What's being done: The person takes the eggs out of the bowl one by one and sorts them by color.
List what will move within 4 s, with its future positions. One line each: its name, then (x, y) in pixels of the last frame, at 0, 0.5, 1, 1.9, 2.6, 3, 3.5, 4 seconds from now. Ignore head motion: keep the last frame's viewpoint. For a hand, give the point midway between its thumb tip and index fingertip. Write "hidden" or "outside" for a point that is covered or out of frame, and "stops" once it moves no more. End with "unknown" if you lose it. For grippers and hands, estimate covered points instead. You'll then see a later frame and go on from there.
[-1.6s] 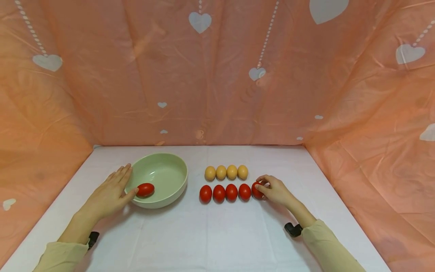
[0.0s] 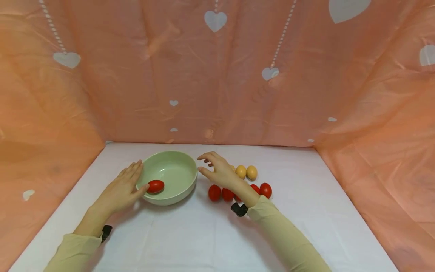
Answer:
red egg: (156, 187) (156, 187) (156, 187) (154, 185) (171, 172) (190, 163) (221, 160) (255, 166)
right hand: (195, 164) (167, 172) (155, 182) (151, 185) (166, 172) (186, 163) (216, 159) (252, 163)

